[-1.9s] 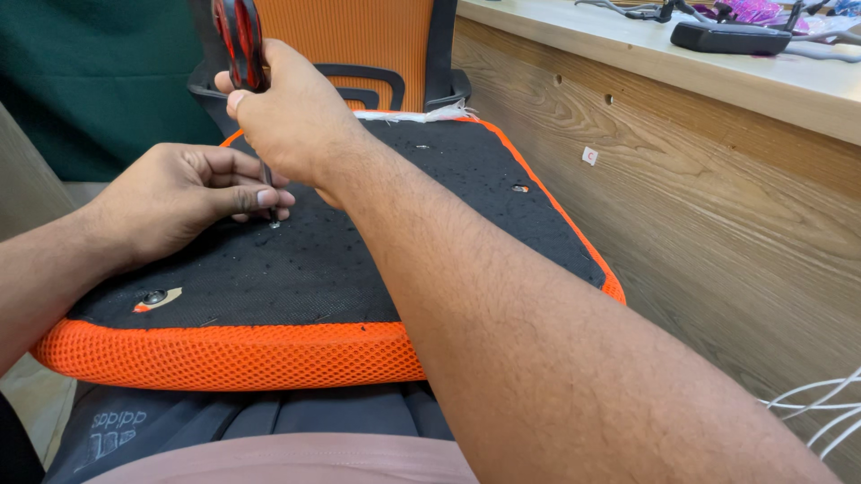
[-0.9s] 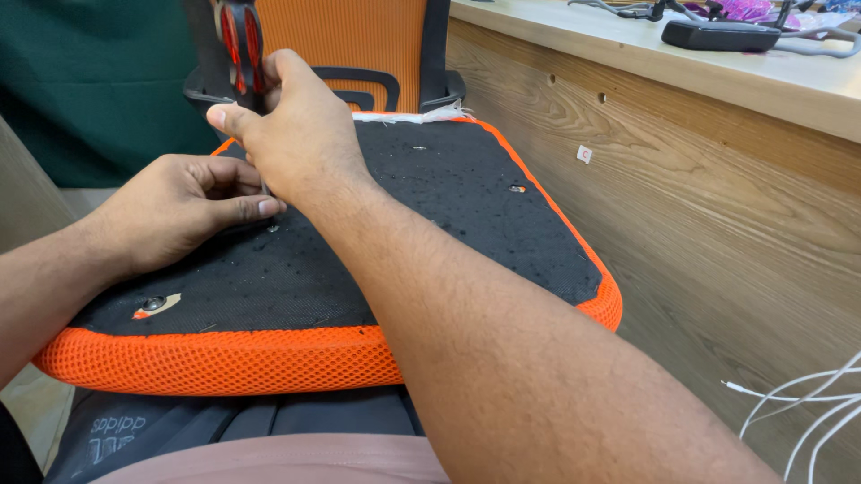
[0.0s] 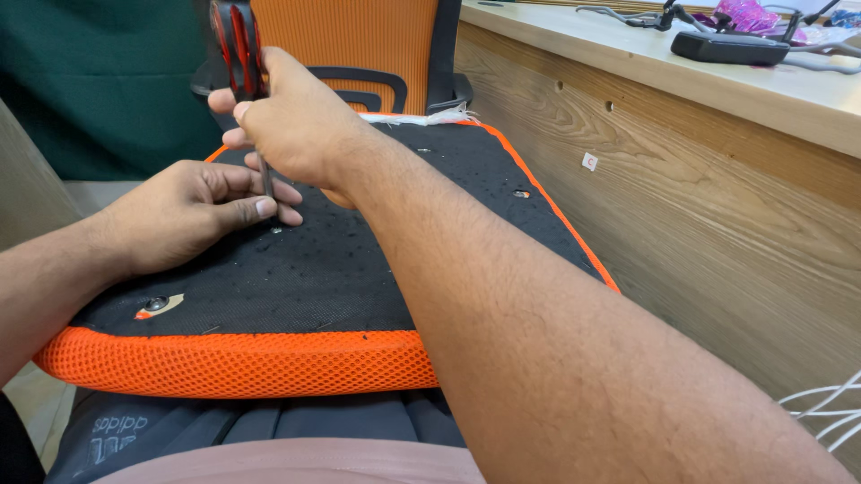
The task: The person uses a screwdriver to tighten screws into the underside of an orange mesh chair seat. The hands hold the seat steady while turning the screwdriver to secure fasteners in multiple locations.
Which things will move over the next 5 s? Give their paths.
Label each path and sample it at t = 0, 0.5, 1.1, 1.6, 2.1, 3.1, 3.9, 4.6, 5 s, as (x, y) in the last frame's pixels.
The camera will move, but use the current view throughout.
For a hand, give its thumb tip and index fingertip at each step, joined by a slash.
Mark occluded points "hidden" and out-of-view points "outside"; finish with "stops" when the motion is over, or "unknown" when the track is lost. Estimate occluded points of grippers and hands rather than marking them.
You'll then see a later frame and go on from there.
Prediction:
red and black screwdriver: (250, 102) (262, 101) (262, 99) (258, 102) (261, 102) (264, 92) (381, 159) (367, 164) (354, 166)
dark metal screw: (274, 221) (275, 219) hidden hidden hidden hidden (309, 151) (247, 173) (201, 188)
left hand: (278, 203)/(289, 205) (275, 202)/(290, 207) (283, 208)/(283, 211) (279, 209)/(283, 217) (282, 210)/(288, 217) (281, 220)/(268, 225) (305, 180)/(299, 141) (269, 177)/(281, 174) (202, 183)/(208, 179)
right hand: (240, 107)/(231, 65) (239, 96)/(245, 61) (246, 97)/(250, 70) (232, 113)/(262, 79) (239, 105)/(259, 79) (197, 25)/(221, 92) (403, 103)/(386, 131) (380, 114)/(366, 139) (366, 114)/(356, 139)

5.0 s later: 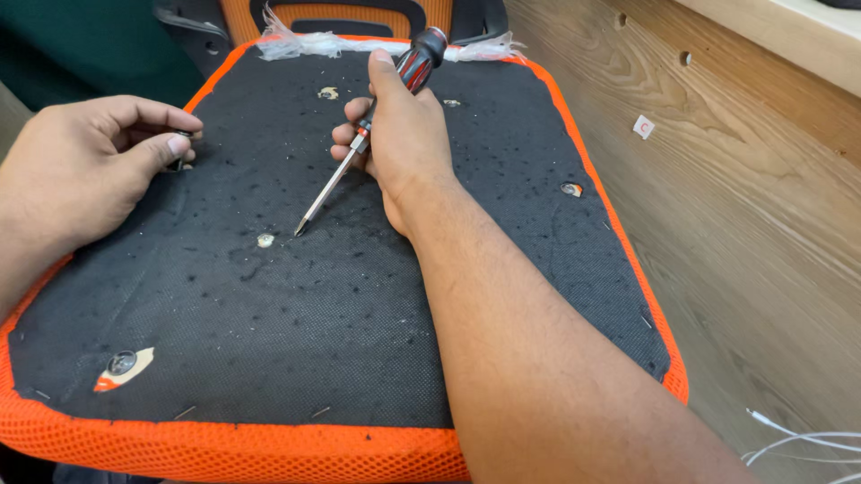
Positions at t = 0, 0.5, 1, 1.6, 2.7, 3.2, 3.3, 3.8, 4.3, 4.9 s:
red and black screwdriver: (367, 128) (336, 124) (320, 126) (240, 13) outside outside outside outside outside outside
dark metal screw: (180, 145) (162, 147) (173, 133) (171, 134) (170, 134) (167, 134) (165, 132) (169, 146) (166, 147) hidden
left hand: (180, 140)/(189, 130) (161, 157)/(150, 135) (183, 148)/(179, 147) (183, 142)/(166, 134) (166, 134)/(175, 143) (165, 131)/(170, 146) (168, 127)/(160, 131) (156, 129)/(163, 131) (152, 128)/(158, 133) (193, 159)/(178, 133)
right hand: (383, 57)/(370, 88) (341, 58)/(330, 86) (322, 45)/(326, 78) outside (147, 45)/(146, 43) (119, 45)/(129, 53) (109, 48)/(130, 57) (111, 38)/(100, 20) (106, 34)/(85, 8) (99, 48)/(73, 23)

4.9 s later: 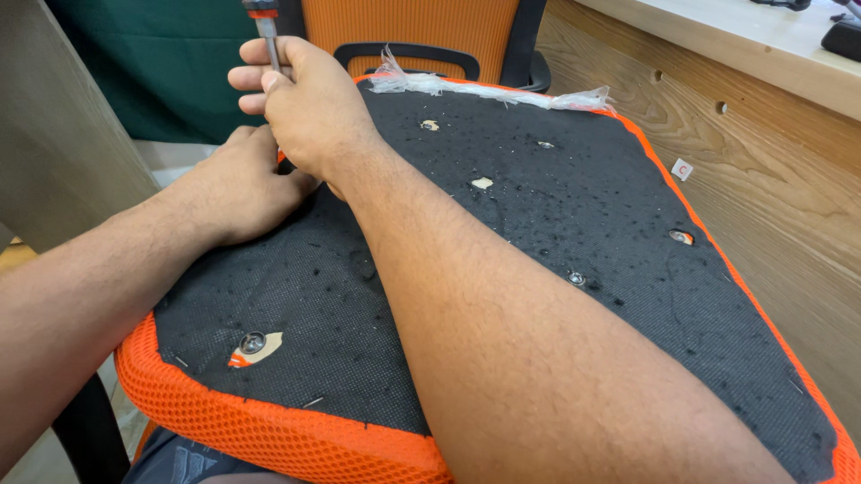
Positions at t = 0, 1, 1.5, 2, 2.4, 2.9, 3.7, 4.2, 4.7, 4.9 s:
red and black screwdriver: (266, 27) (277, 32) (288, 31) (284, 30) (272, 29) (306, 31) (300, 37) (304, 38) (285, 35) (292, 36)
left hand: (317, 172)/(303, 149) (311, 173)/(319, 172) (310, 164)/(302, 173) (315, 166)/(306, 169) (316, 173)/(305, 172) (323, 171)/(316, 164) stops
right hand: (266, 70)/(250, 49) (268, 88)/(270, 78) (274, 87)/(285, 81) (273, 81)/(282, 72) (269, 70)/(263, 53) (296, 70)/(285, 58) (277, 76)/(287, 67) (279, 80)/(293, 76) (270, 83)/(284, 74) (278, 70)/(266, 49)

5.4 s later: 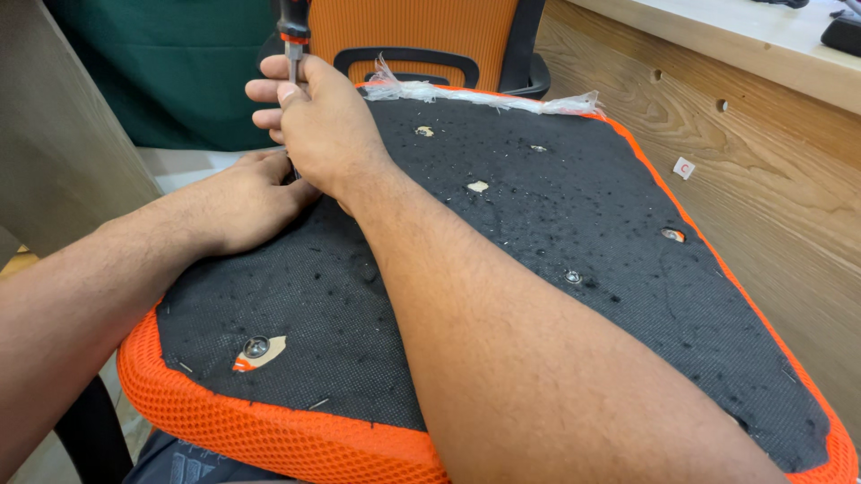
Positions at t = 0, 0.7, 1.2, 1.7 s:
left hand: (320, 178)/(314, 167) (324, 179)/(307, 175) (318, 181)/(298, 169) (314, 181)/(297, 157)
right hand: (277, 79)/(263, 65) (272, 97)/(285, 94) (276, 98)/(296, 97) (272, 99)/(292, 96)

